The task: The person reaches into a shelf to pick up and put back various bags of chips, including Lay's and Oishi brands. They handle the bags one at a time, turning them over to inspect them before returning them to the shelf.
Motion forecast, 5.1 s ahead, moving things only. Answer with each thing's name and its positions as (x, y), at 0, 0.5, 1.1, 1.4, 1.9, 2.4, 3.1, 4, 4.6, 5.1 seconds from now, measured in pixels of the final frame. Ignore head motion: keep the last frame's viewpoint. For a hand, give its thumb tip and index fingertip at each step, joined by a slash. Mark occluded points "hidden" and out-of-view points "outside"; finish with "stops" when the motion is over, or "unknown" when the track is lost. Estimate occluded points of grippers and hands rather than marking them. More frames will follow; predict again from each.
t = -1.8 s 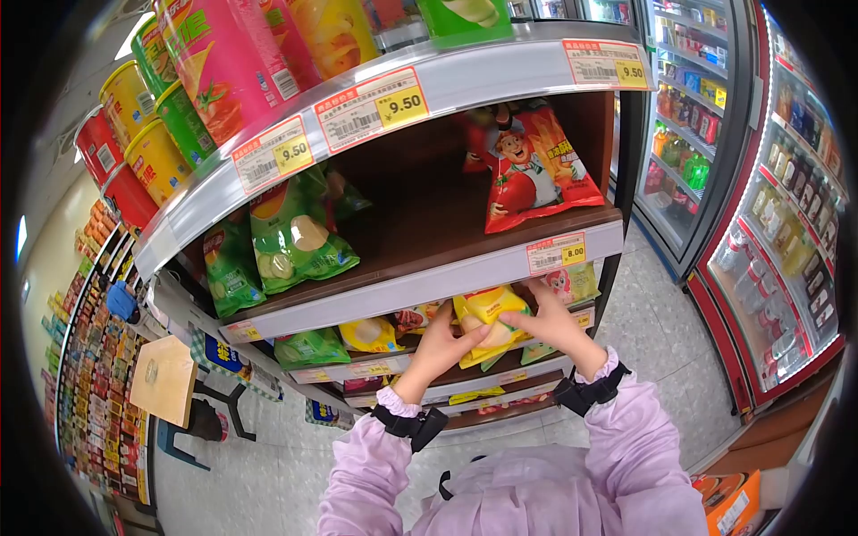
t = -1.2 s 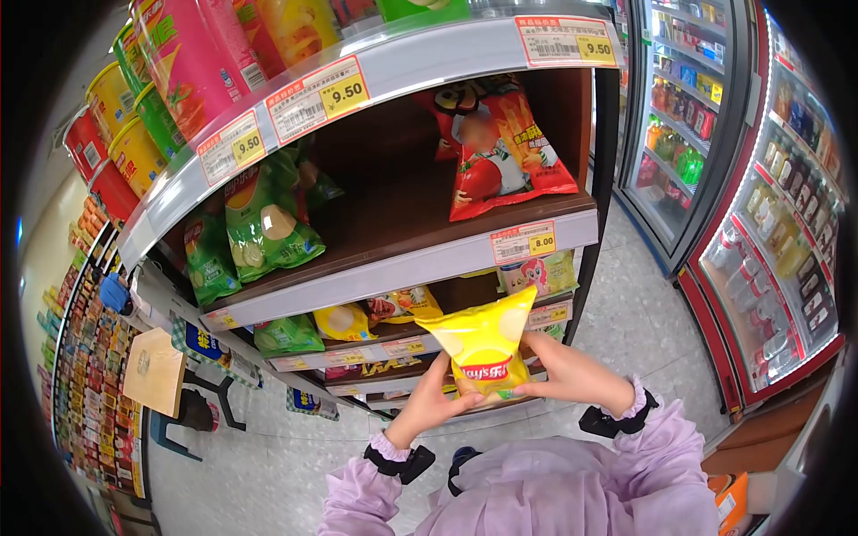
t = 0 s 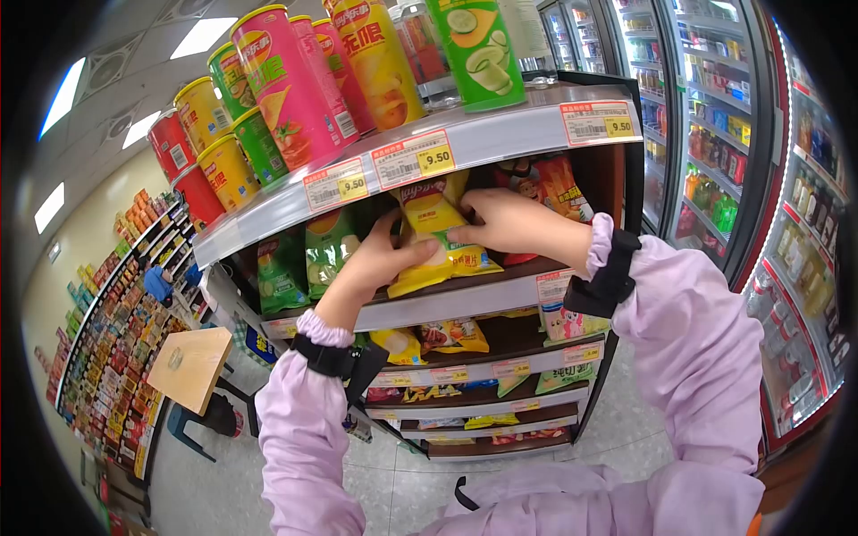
yellow Lay's chip bag: (438, 234) (443, 213) (453, 218) (454, 215) (465, 198) stops
yellow Lay's chip bag: hidden hidden hidden hidden (506, 314) (506, 314) (511, 310) (509, 311) (506, 313) (495, 343)
left hand: (439, 244)/(410, 214) (449, 212)/(434, 174) (455, 205)/(449, 174) (458, 207)/(455, 174) (456, 223)/(457, 207) (475, 305)/(472, 292) (508, 322)/(499, 296) (502, 300)/(496, 282) (493, 304)/(488, 291) (479, 374)/(472, 329)
right hand: (453, 238)/(470, 213) (452, 218)/(454, 198) (443, 183)/(438, 173) (435, 182)/(433, 173) (456, 210)/(450, 204) (533, 303)/(524, 294) (521, 318)/(517, 296) (515, 297)/(514, 283) (508, 290)/(514, 273) (508, 353)/(522, 325)

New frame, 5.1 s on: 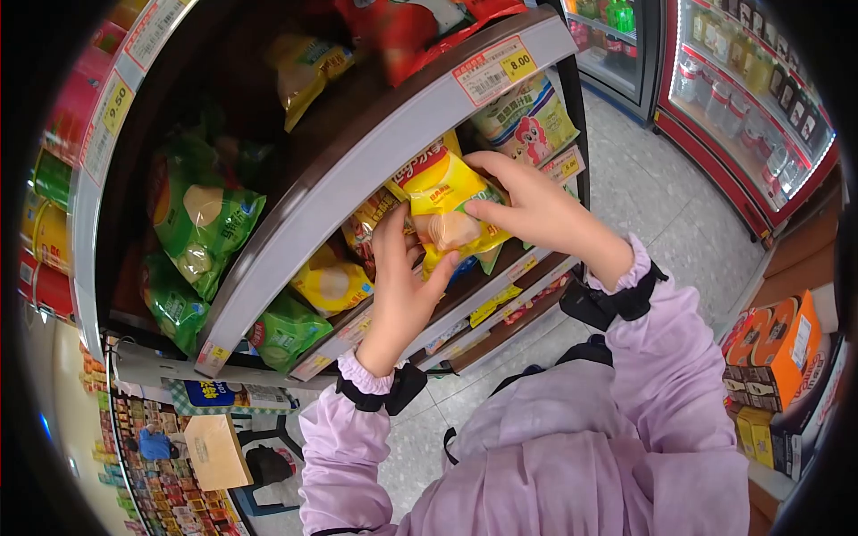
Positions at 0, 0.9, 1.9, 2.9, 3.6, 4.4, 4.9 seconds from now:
yellow Lay's chip bag: (446, 204) (459, 280) (286, 106) (295, 73) (279, 80) (293, 79) (293, 79)
left hand: (451, 258)/(405, 205) (463, 369)/(414, 289) (260, 170)/(217, 122) (292, 125)/(261, 85) (274, 132)/(225, 90) (420, 201)/(419, 181) (400, 202)/(401, 195)
right hand: (473, 205)/(469, 161) (519, 345)/(503, 271) (298, 97)/(294, 47) (320, 81)/(304, 45) (315, 94)/(287, 54) unknown

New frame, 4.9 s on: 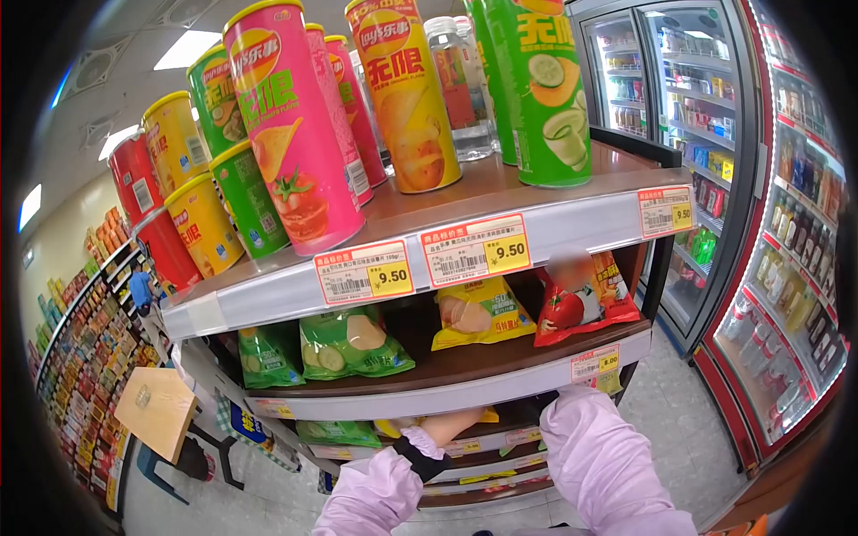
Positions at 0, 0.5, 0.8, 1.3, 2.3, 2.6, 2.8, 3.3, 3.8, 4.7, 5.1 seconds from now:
yellow Lay's chip bag: hidden hidden hidden (537, 396) (532, 440) (534, 454) (530, 453) (499, 349) (473, 305) (475, 311) (476, 311)
left hand: (484, 395)/(486, 388) (476, 399)/(477, 391) (474, 401)/(473, 389) (483, 395)/(481, 381) (530, 472)/(513, 426) (532, 493)/(515, 447) (530, 497)/(518, 450) (485, 386)/(447, 330) (460, 317)/(424, 261) (434, 360)/(391, 290) (332, 386)/(313, 343)
right hand: (519, 357)/(518, 345) (540, 374)/(540, 364) (539, 365)/(541, 351) (562, 377)/(565, 365) (577, 467)/(567, 432) (582, 486)/(570, 443) (588, 487)/(577, 443) (561, 417)/(551, 361) (501, 332)/(509, 300) (523, 362)/(530, 282) (420, 447)/(396, 388)

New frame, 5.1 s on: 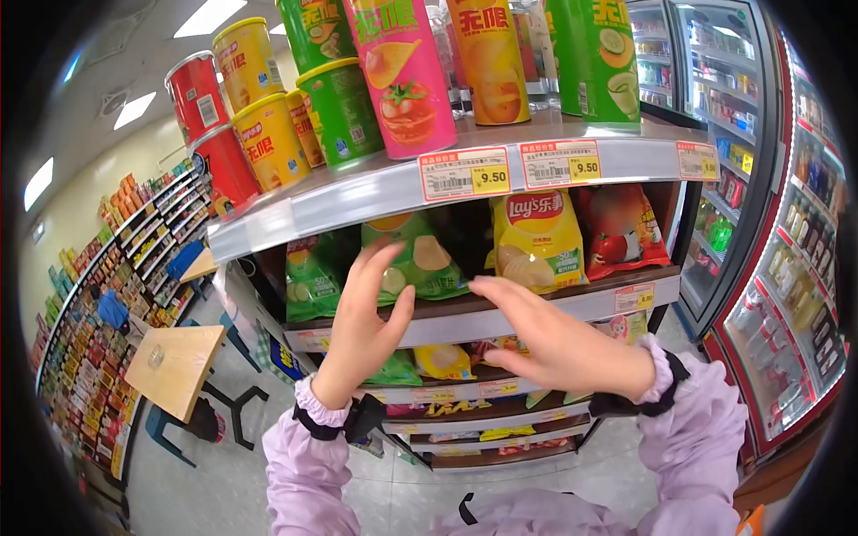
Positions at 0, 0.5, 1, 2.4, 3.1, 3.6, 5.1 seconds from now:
green Lay's chip bag: (416, 255) (406, 255) (401, 256) (497, 317) (638, 380) (631, 395) (560, 346)
left hand: (409, 293)/(398, 245) (389, 295)/(359, 248) (381, 297)/(352, 244) (472, 414)/(454, 343) (596, 442)/(606, 385) (598, 447)/(608, 397) (541, 350)/(532, 330)
right hand: (498, 352)/(482, 287) (413, 273)/(449, 225) (415, 262)/(432, 224) (555, 393)/(561, 343) (653, 443)/(673, 395) (650, 444)/(664, 402) (587, 330)/(588, 320)

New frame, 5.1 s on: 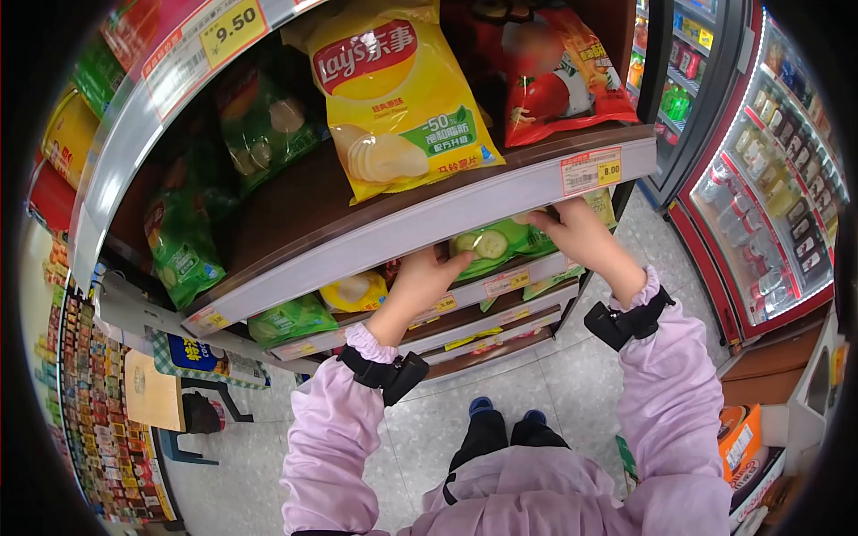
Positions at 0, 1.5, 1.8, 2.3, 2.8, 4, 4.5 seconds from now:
green Lay's chip bag: (499, 243) (493, 224) (477, 230) hidden hidden hidden hidden
left hand: (471, 256)/(456, 229) (467, 220)/(462, 203) (447, 228)/(445, 211) (447, 242)/(442, 220) (449, 241)/(447, 220) (457, 264)/(470, 233) (352, 386)/(376, 328)
right hand: (530, 220)/(529, 205) (518, 220)/(520, 187) (509, 221)/(501, 195) (485, 201)/(479, 188) (477, 204)/(469, 192) (506, 247)/(491, 223) (436, 361)/(414, 338)

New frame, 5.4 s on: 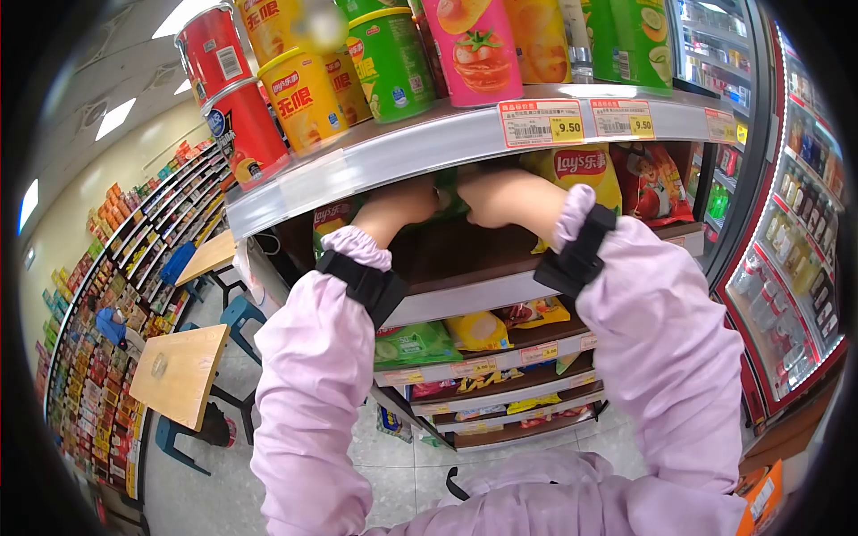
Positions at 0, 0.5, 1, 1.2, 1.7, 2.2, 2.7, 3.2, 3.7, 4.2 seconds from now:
green Lay's chip bag: (449, 196) (454, 206) (458, 197) (458, 196) (464, 208) (462, 221) (495, 277) (594, 320) (669, 337) (650, 343)
left hand: (444, 200)/(427, 172) (444, 194)/(436, 170) (447, 190)/(443, 180) (444, 189)/(446, 189) (444, 212)/(446, 204) (424, 257)/(411, 227) (480, 364)/(444, 303) (582, 405)/(561, 337) (647, 397)/(648, 346) (632, 395)/(633, 351)
right hand: (478, 222)/(475, 204) (460, 187)/(456, 174) (472, 192)/(470, 180) (466, 183)/(464, 175) (477, 191)/(477, 186) (497, 227)/(518, 212) (578, 346)/(579, 285) (662, 392)/(673, 322) (693, 396)/(705, 347) (675, 391)/(682, 350)

